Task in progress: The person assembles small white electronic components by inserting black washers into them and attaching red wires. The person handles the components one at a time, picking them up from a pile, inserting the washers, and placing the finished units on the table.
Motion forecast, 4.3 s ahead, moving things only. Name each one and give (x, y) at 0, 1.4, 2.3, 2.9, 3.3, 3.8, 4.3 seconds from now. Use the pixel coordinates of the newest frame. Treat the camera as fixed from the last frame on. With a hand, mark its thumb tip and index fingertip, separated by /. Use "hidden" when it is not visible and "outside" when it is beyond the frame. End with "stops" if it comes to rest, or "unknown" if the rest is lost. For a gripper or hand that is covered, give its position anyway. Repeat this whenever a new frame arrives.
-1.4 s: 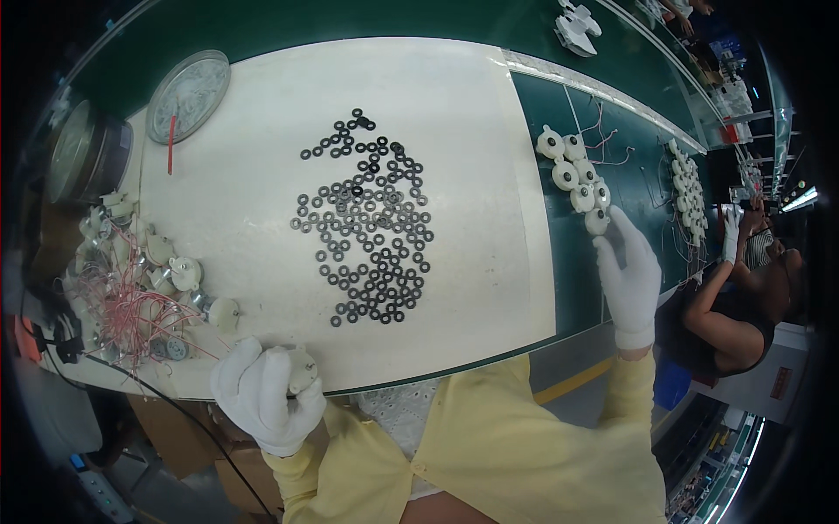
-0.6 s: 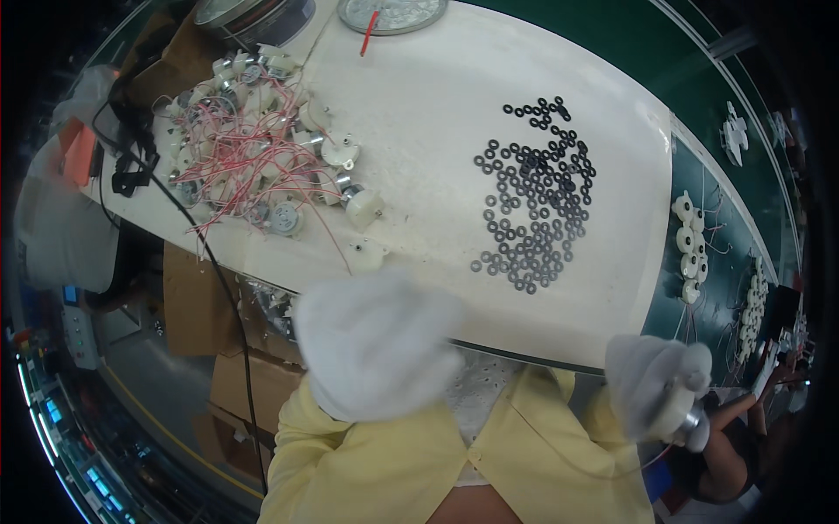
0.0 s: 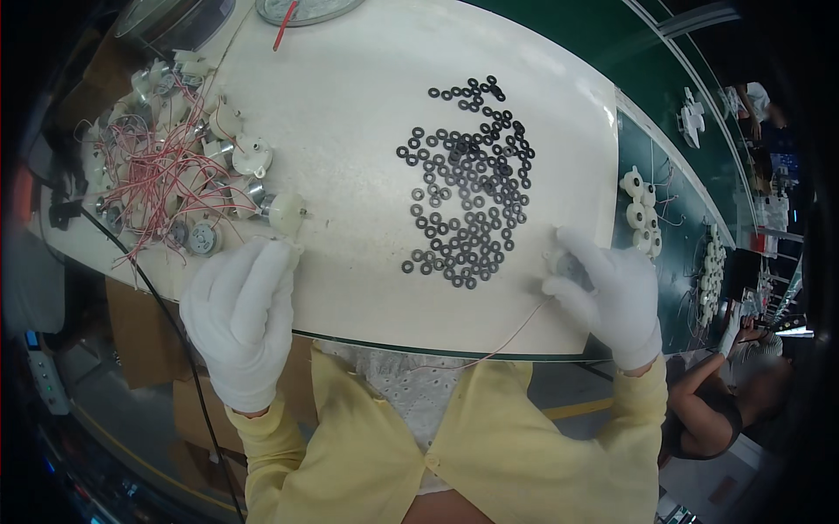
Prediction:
white geared motor with red wires: (565, 266) (556, 275) (636, 273) (641, 264) stops
white geared motor with red wires: (277, 250) (301, 273) (298, 276) (281, 325) (296, 308) (314, 303) (442, 344)
left hand: (281, 268)/(273, 232) (289, 281)/(286, 236) (304, 295)/(296, 243) (245, 343)/(233, 278) (271, 321)/(259, 265) (290, 315)/(281, 257) (420, 375)/(400, 311)
right hand: (566, 272)/(568, 236) (562, 273)/(558, 252) (624, 282)/(634, 263) (640, 285)/(652, 263) (653, 283)/(658, 264) (635, 299)/(633, 285) (480, 344)/(490, 328)

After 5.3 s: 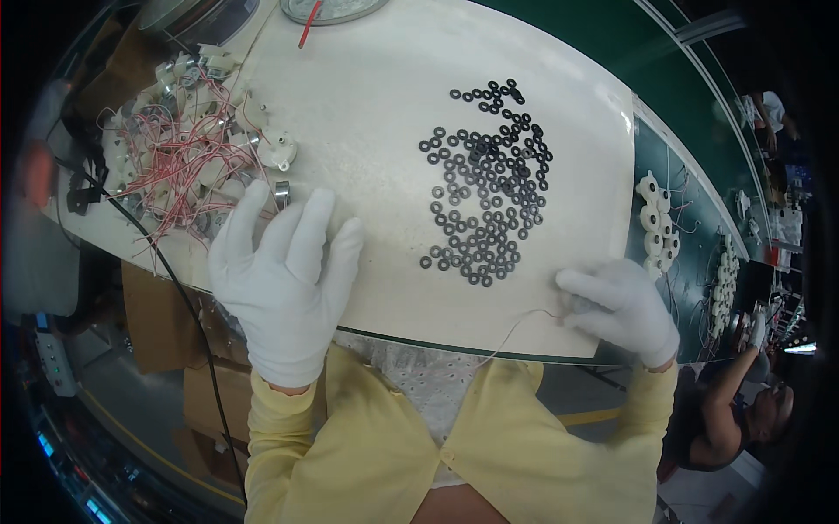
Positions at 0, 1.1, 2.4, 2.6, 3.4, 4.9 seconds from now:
white geared motor with red wires: (574, 301) (559, 265) (578, 266) (578, 267) (603, 309) (666, 279)
white geared motor with red wires: (294, 199) (354, 240) (358, 243) (357, 243) (345, 235) (357, 453)
left hand: (333, 229)/(326, 191) (360, 248)/(350, 199) (360, 249)/(349, 200) (363, 252)/(353, 202) (345, 240)/(339, 195) (373, 428)/(356, 389)
right hand: (568, 322)/(561, 282) (565, 285)/(562, 242) (597, 290)/(587, 267) (597, 286)/(586, 269) (617, 352)/(623, 317) (470, 376)/(492, 375)

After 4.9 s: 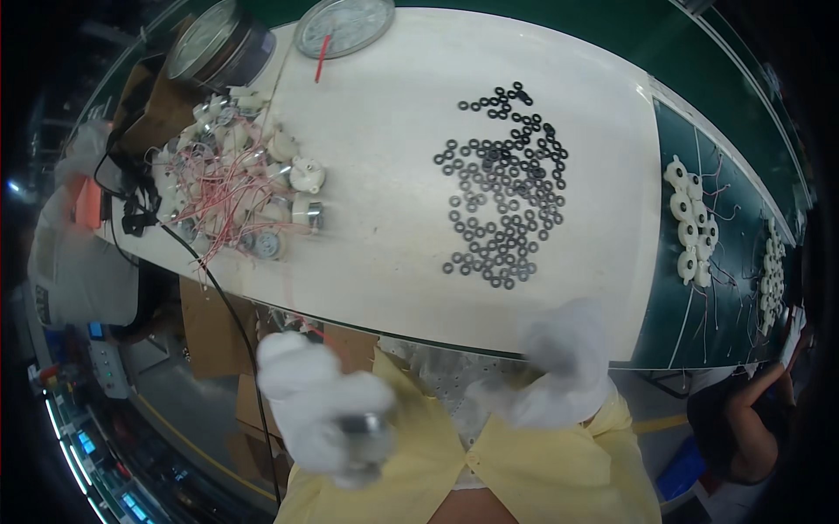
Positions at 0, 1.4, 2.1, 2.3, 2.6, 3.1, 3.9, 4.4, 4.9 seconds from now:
white geared motor with red wires: (362, 439) (605, 283) (567, 279) (566, 274) (599, 279) (611, 286) (645, 277) (677, 248) (677, 248)
white geared motor with red wires: (308, 174) (313, 185) (372, 250) (371, 249) (374, 255) (362, 259) (359, 257) (362, 257) (511, 391)
left hand: (381, 418)/(365, 380) (343, 195)/(337, 164) (382, 260)/(361, 216) (380, 261)/(362, 218) (379, 266)/(362, 221) (372, 263)/(353, 223) (353, 262)/(341, 220) (365, 265)/(352, 224) (499, 436)/(501, 384)
right hand: (490, 377)/(507, 376) (602, 295)/(595, 253) (574, 294)/(564, 264) (575, 289)/(563, 263) (613, 299)/(599, 278) (621, 300)/(605, 278) (638, 290)/(657, 256) (582, 330)/(603, 284) (475, 437)/(493, 434)

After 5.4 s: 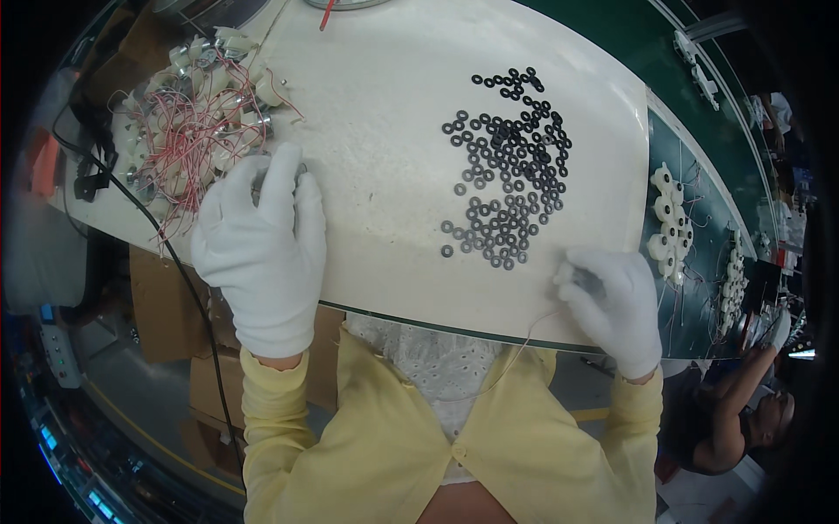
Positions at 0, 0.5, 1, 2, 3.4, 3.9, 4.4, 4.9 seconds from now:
white geared motor with red wires: (570, 276) (568, 273) (540, 272) (584, 284) (656, 275) stops
white geared motor with red wires: (285, 179) (280, 182) (304, 225) (313, 201) (302, 289) (538, 298) (632, 300) (615, 316)
tangled bunch of white motors with red wires: (193, 128) (193, 128) (193, 128) (193, 128) (193, 128) (193, 128) (193, 128) (209, 116)
left hand: (300, 183)/(293, 149) (299, 181)/(289, 151) (327, 212)/(331, 185) (329, 195)/(314, 152) (353, 269)/(311, 225) (519, 314)/(559, 315) (443, 293)/(489, 248) (191, 91)/(185, 79)
right hand: (569, 288)/(574, 255) (571, 286)/(566, 251) (554, 291)/(535, 257) (585, 289)/(588, 263) (577, 334)/(619, 275) (532, 357)/(534, 245) (655, 292)/(608, 239) (648, 300)/(597, 275)

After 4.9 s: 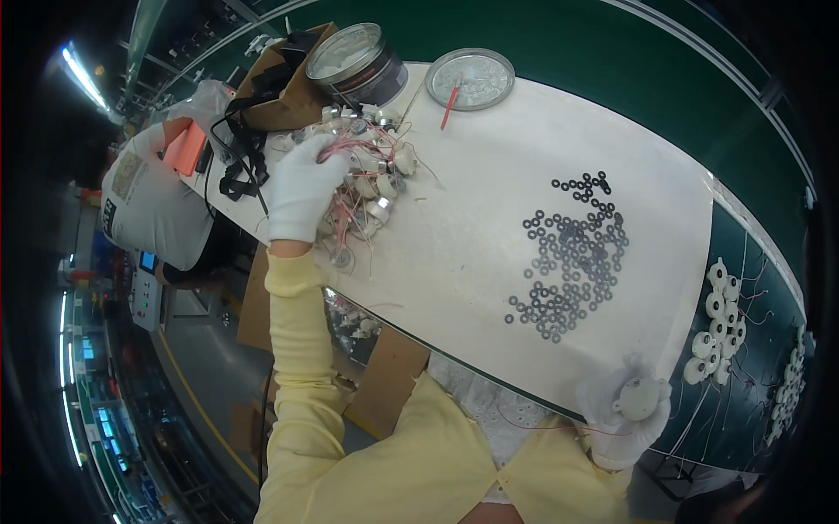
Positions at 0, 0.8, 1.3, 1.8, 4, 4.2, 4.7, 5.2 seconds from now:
white geared motor with red wires: (638, 398) (637, 384) (633, 383) (631, 398) (597, 349) (619, 357) (614, 354) (650, 351)
tangled bunch of white motors with red wires: (354, 173) (372, 170) (381, 177) (373, 172) stops
left hand: (341, 151)/(336, 137) (342, 246)/(313, 214) (300, 175)/(285, 164) (410, 270)/(385, 226) (393, 269)/(380, 229) (394, 271)/(379, 230) (392, 269)/(376, 227) (386, 270)/(371, 230)
right hand: (671, 388)/(626, 357) (668, 371)/(619, 353) (663, 366)/(615, 353) (670, 383)/(619, 376) (601, 367)/(591, 337) (628, 377)/(612, 352) (633, 378)/(614, 343) (654, 373)/(643, 344)

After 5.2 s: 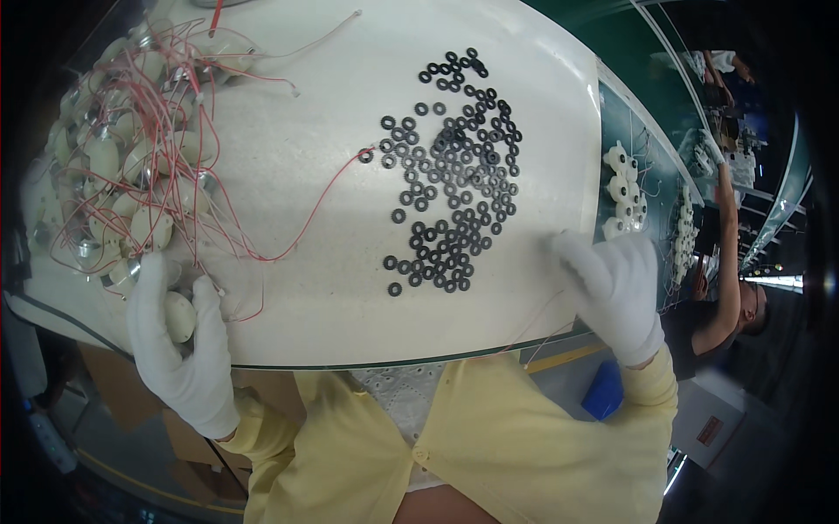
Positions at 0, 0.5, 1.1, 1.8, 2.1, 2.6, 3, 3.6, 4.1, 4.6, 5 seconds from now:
white geared motor with red wires: (565, 254) (556, 294) (569, 284) (621, 214) hidden hidden hidden hidden hidden hidden hidden
white geared motor with red wires: (177, 317) (169, 309) (170, 297) (166, 383) outside (651, 325) (674, 317) (530, 262) (502, 265) (495, 265) (521, 277)
white geared motor with red wires: hidden (236, 54) (236, 54) (236, 54) (236, 54) (212, 55) (197, 56) (209, 224) (246, 268) (255, 296) (262, 288)
left hand: (198, 285)/(151, 249) (188, 281)/(145, 245) (188, 273)/(147, 238) (157, 331)/(95, 365) (346, 521)/outside (363, 88)/(336, 14) (254, 76)/(247, 81) (252, 236)/(242, 203) (256, 272)/(253, 243) (262, 288)/(244, 244) (259, 282)/(235, 233)
right hand: (573, 274)/(557, 251) (555, 311)/(568, 276) (560, 295)/(573, 261) (613, 229)/(620, 203) (584, 360)/(520, 285) (658, 151)/(534, 330) (688, 265)/(608, 293) (527, 288)/(509, 248) (505, 285)/(492, 244) (514, 279)/(487, 256) (549, 293)/(511, 274)

